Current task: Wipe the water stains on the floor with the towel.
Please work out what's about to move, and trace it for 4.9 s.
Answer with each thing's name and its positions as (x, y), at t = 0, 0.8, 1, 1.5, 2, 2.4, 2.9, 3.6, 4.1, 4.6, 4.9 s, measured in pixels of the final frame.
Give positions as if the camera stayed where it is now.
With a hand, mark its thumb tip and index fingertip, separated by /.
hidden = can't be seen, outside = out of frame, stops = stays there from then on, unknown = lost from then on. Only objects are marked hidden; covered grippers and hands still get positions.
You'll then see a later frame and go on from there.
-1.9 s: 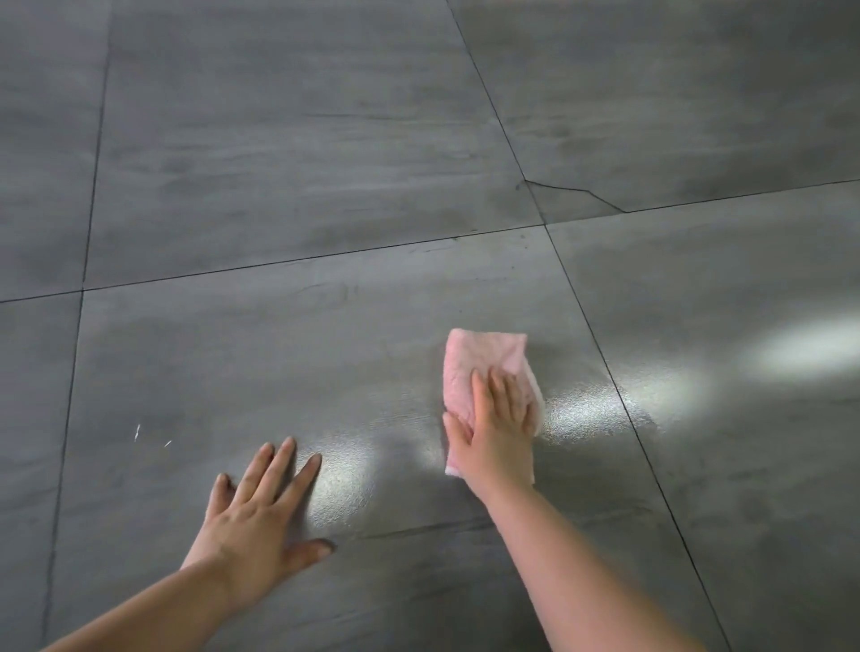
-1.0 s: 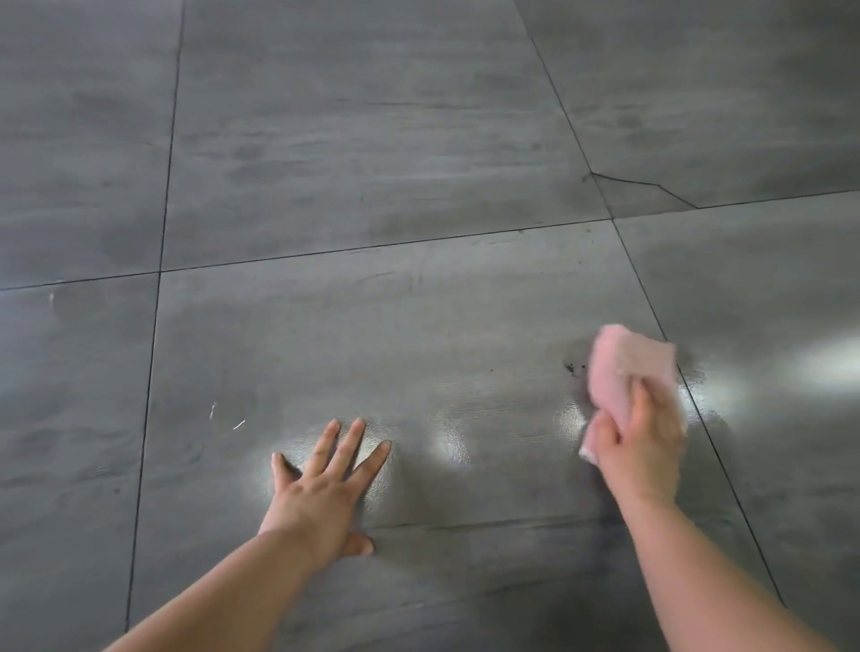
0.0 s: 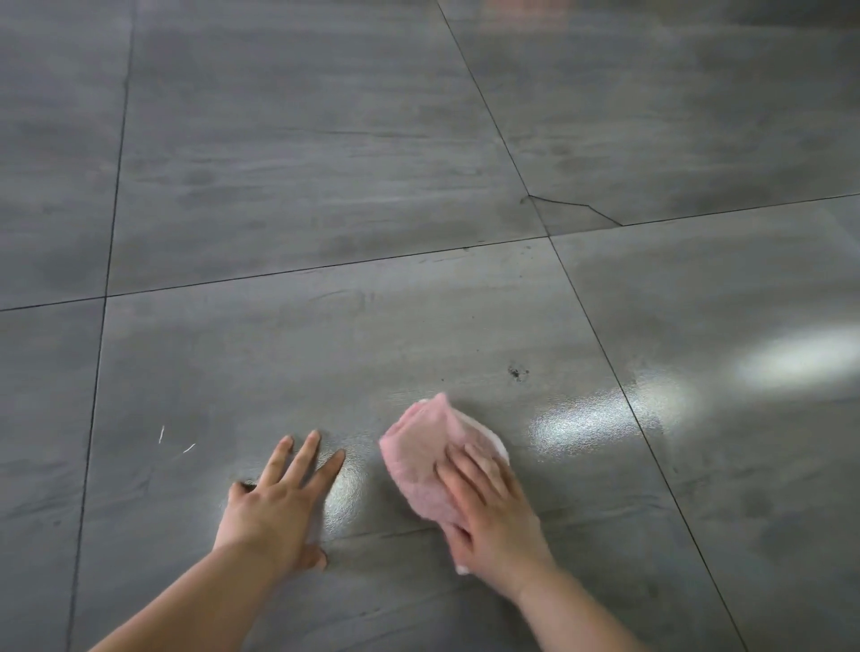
pink towel: (441, 464) (591, 450) (537, 439) (465, 399) (228, 394) (149, 401) (106, 442) (194, 408) (94, 557) (112, 542) (73, 491)
left hand: (334, 544)/(345, 433) (324, 545)/(317, 441) (318, 552)/(319, 446) (171, 617)/(171, 512) outside outside outside outside outside outside outside
right hand: (445, 517)/(444, 459) (565, 487)/(589, 448) (503, 482)/(525, 446) (451, 436)/(454, 422) (232, 412)/(227, 385) (150, 436)/(149, 396) (147, 475)/(118, 437) (201, 457)/(205, 403) (152, 591)/(95, 549) (151, 644)/(106, 567) (81, 505)/(76, 476)

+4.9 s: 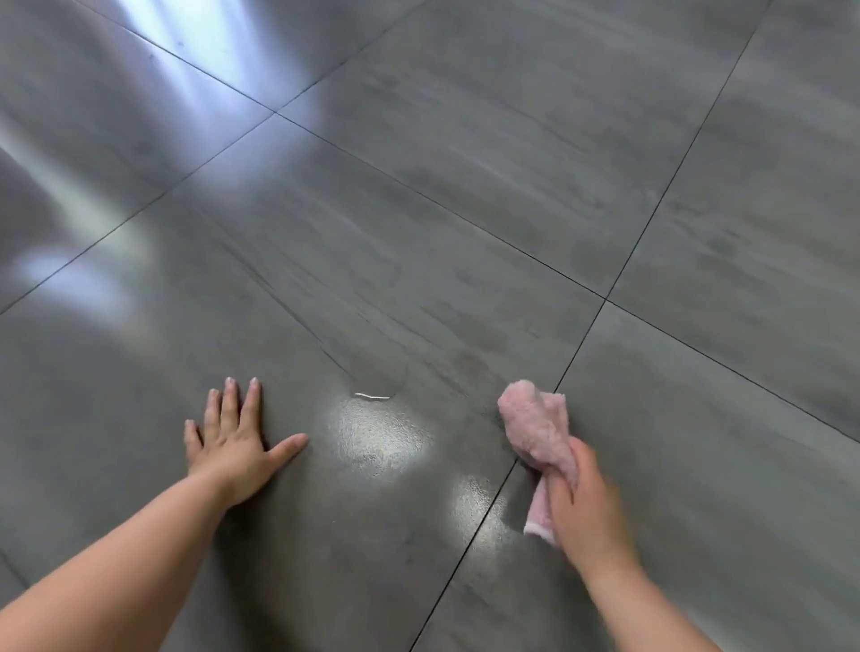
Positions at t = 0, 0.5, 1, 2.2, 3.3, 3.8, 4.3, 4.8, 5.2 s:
pink towel: (539, 444) (547, 303) (381, 361) (434, 283) (322, 379) (252, 403) (350, 428) (484, 338) (549, 312)
left hand: (305, 425)/(251, 370) (302, 418)/(248, 369) (272, 479)/(219, 398) (259, 478)/(163, 419) (240, 499)/(123, 448) (234, 497)/(118, 449) (238, 496)/(124, 447) (320, 476)/(263, 379) (318, 481)/(256, 381)
right hand: (545, 463)/(541, 432) (563, 297)/(555, 292) (365, 415)/(370, 378) (409, 306)/(424, 268) (359, 406)/(332, 378) (287, 434)/(255, 402) (377, 473)/(339, 430) (443, 390)/(471, 342) (553, 350)/(549, 313)

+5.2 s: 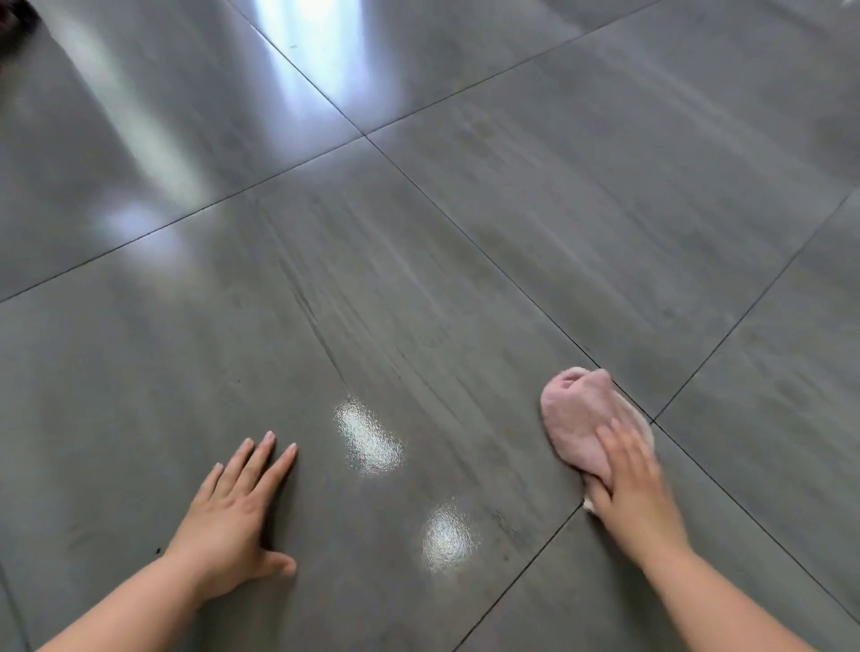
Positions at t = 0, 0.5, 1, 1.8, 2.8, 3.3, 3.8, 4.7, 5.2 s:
pink towel: (591, 426) (458, 472) (401, 464) (787, 445) hidden outside (783, 545) (756, 495) outside
left hand: (308, 549)/(275, 422) (307, 552)/(245, 435) (305, 555)/(278, 424) (656, 534)/(538, 216) unknown
right hand: (587, 470)/(591, 426) (484, 536)/(481, 477) (414, 602)/(415, 474) outside/(762, 477) unknown

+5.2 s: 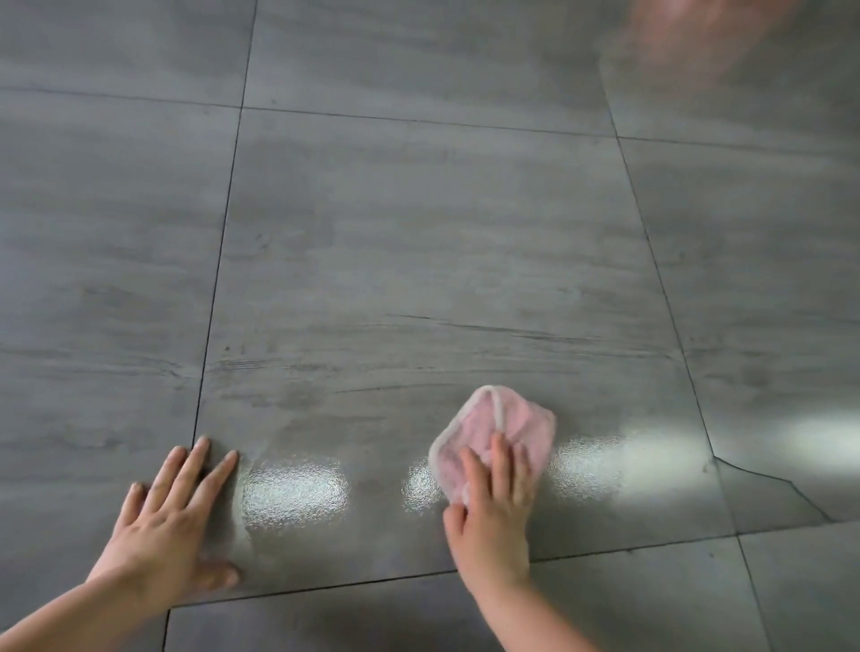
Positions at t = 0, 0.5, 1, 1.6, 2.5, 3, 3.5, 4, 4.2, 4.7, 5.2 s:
pink towel: (492, 445) (642, 458) (524, 408) (367, 364) (237, 265) (48, 456) (218, 387) hidden hidden hidden hidden
left hand: (259, 559)/(213, 430) (227, 617)/(227, 463) (198, 476)/(139, 436) (115, 481)/(50, 419) outside outside outside unknown
right hand: (458, 506)/(463, 454) (611, 487)/(616, 479) (518, 455)/(511, 435) (372, 416)/(362, 392) (228, 312)/(237, 291) (88, 496)/(53, 480) (235, 434)/(201, 418) unknown

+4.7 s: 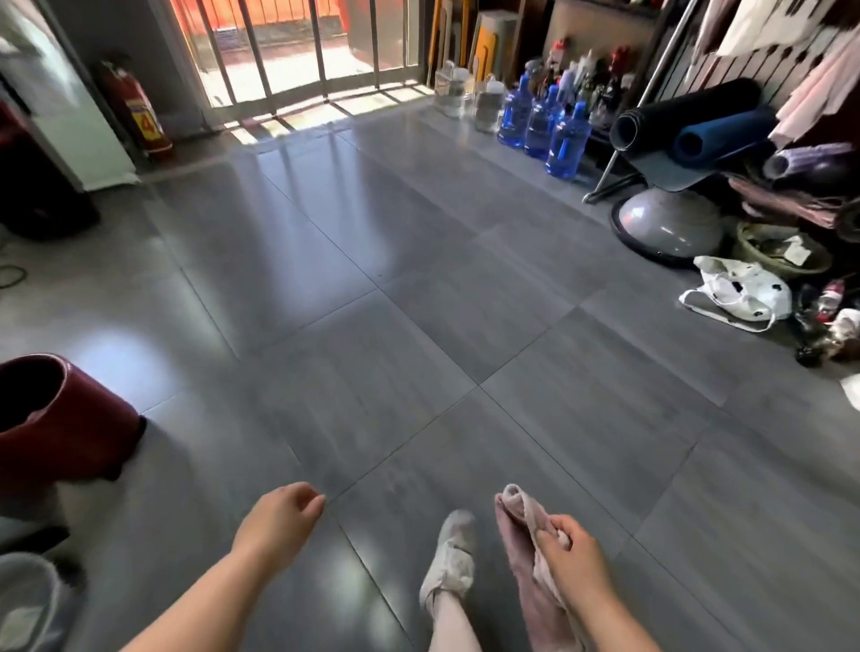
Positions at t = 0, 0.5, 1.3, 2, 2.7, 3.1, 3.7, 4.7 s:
pink towel: (537, 567) (459, 400) (393, 419) (384, 418) (377, 435) (432, 399) (462, 388) (439, 400)
left hand: (326, 490)/(325, 505) (355, 408)/(358, 411) (357, 429)/(347, 410) (358, 426)/(346, 426) (351, 434)/(337, 416) (334, 450)/(319, 422) (334, 448)/(316, 420) (334, 448)/(310, 421)
right hand: (533, 535)/(532, 535) (460, 399)/(459, 398) (381, 428)/(378, 419) (379, 425)/(372, 428) (379, 443)/(372, 442) (415, 403)/(427, 395) (447, 392)/(463, 384) (436, 383)/(446, 386)

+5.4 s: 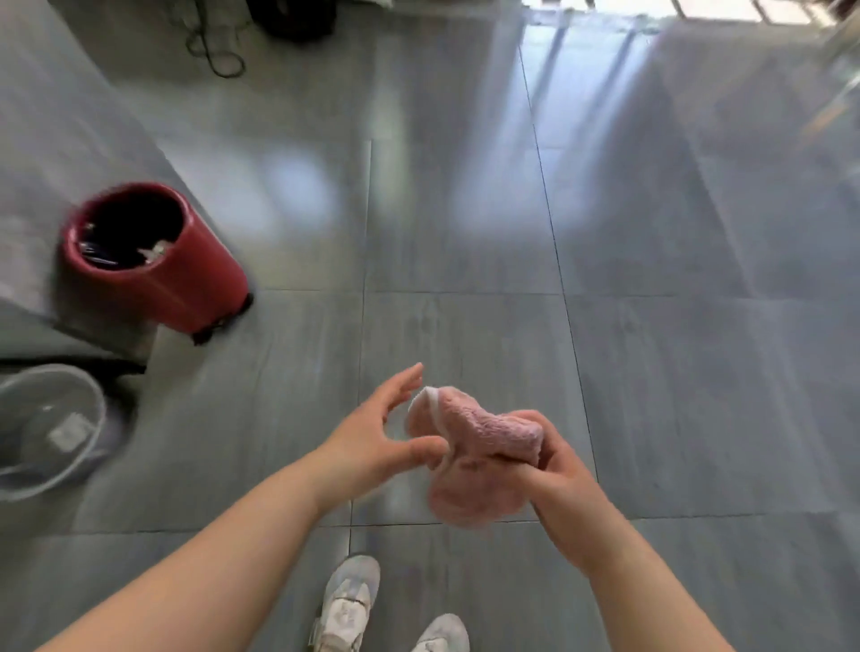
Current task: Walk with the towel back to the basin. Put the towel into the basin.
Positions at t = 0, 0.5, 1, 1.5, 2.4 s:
pink towel: (473, 452) outside outside outside (89, 427)
left hand: (448, 454)/(430, 361) outside unknown
right hand: (487, 480)/(487, 446) outside outside outside (94, 411)/(104, 409)

